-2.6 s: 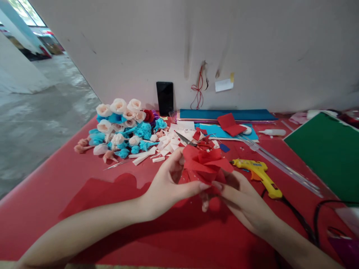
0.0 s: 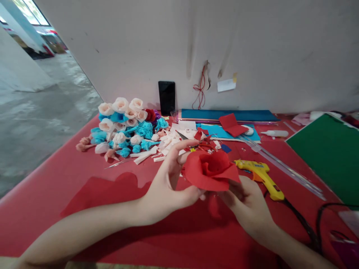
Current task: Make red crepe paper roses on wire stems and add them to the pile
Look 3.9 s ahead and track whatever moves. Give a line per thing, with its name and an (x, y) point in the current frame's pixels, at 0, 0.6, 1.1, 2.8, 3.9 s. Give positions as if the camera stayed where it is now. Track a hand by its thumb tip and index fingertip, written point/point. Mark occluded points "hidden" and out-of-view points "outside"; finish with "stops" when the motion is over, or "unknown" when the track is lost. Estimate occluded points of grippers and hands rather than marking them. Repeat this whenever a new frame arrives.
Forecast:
red crepe paper rose: (211, 170) (207, 172) (206, 172) (242, 196) (233, 200)
left hand: (210, 184)/(201, 145) (212, 189)/(201, 142) (212, 186)/(202, 143) (201, 185)/(213, 201) (215, 195)/(211, 203)
right hand: (212, 184)/(205, 190) (211, 186)/(207, 194) (208, 188)/(206, 191) (233, 178)/(223, 171) (241, 183)/(226, 169)

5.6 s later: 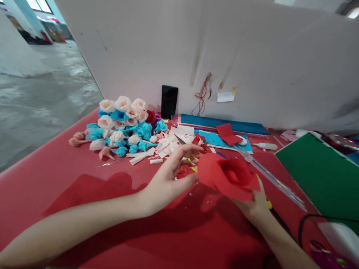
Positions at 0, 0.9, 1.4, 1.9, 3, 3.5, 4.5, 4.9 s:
red crepe paper rose: (229, 176) (218, 171) (223, 173) (224, 177) (206, 191) (205, 203) stops
left hand: (200, 175)/(203, 154) (210, 188)/(208, 154) (198, 165)/(203, 189) (198, 173)/(213, 201) (206, 203)/(215, 149) (202, 204)/(222, 179) (199, 197)/(204, 190) (195, 195)/(208, 190)
right hand: (218, 182)/(212, 181) (216, 187)/(208, 183) (219, 190)/(211, 186) (217, 191)/(212, 192) (216, 204)/(214, 207) (220, 198)/(214, 194) (213, 200)/(214, 206) (217, 199)/(217, 203)

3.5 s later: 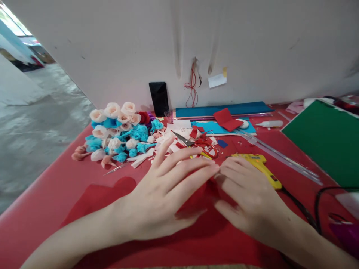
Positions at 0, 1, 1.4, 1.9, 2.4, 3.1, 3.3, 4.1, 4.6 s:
red crepe paper rose: (201, 196) (201, 193) (202, 195) (202, 188) (203, 188) (208, 193) (208, 194) (208, 190) (195, 171)
left hand: (198, 197)/(213, 169) (196, 190)/(201, 182) (192, 188)/(204, 182) (195, 193)/(204, 192) (199, 189)/(202, 192) (198, 203)/(194, 207) (198, 211)/(194, 211) (199, 204)/(201, 208) (190, 174)/(193, 177)
right hand: (217, 188)/(211, 185) (213, 190)/(215, 197) (215, 189)/(217, 193) (218, 189)/(211, 187) (218, 190)/(212, 187) (228, 196)/(221, 197) (226, 188)/(219, 194) (226, 173)/(223, 172) (262, 169)/(261, 168)

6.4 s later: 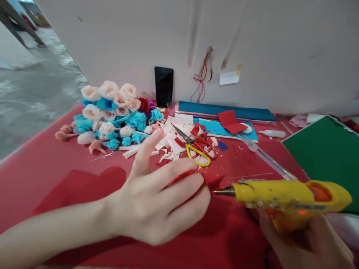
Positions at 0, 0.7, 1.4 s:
yellow hot glue gun: (289, 202) (291, 205) (297, 202)
left hand: (195, 189)/(199, 195) (195, 189)/(200, 197) (198, 197)/(198, 197)
right hand: (264, 207)/(290, 232) (262, 206)/(289, 230) (264, 203)/(298, 230)

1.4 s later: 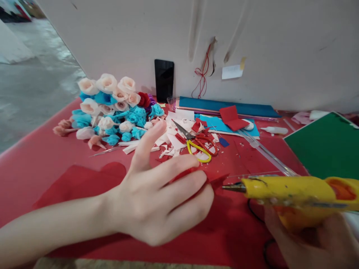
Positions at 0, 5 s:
red crepe paper rose: (205, 178) (195, 174)
yellow hot glue gun: (300, 198) (265, 161)
left hand: (200, 192)/(199, 192) (193, 171)/(198, 172)
right hand: (266, 199)/(299, 225) (257, 169)/(266, 170)

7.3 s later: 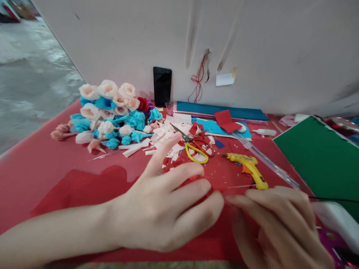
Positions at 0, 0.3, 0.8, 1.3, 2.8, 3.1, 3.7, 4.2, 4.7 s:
red crepe paper rose: (206, 187) (209, 184) (208, 185) (205, 184) (208, 172) (208, 170) (197, 182) (191, 186) (199, 177)
left hand: (210, 199)/(211, 197) (210, 196)/(214, 197) (211, 197)/(218, 198) (204, 193)/(220, 203) (213, 191)/(217, 189) (214, 189)/(218, 192) (218, 211)/(224, 189) (212, 202)/(211, 192) (209, 199)/(207, 189)
right hand: (238, 208)/(235, 202) (230, 197)/(222, 181) (225, 200)/(223, 206) (220, 198)/(220, 208) (213, 191)/(204, 176) (214, 187)/(202, 179) (214, 194)/(212, 212) (208, 204)/(211, 210) (210, 199)/(204, 206)

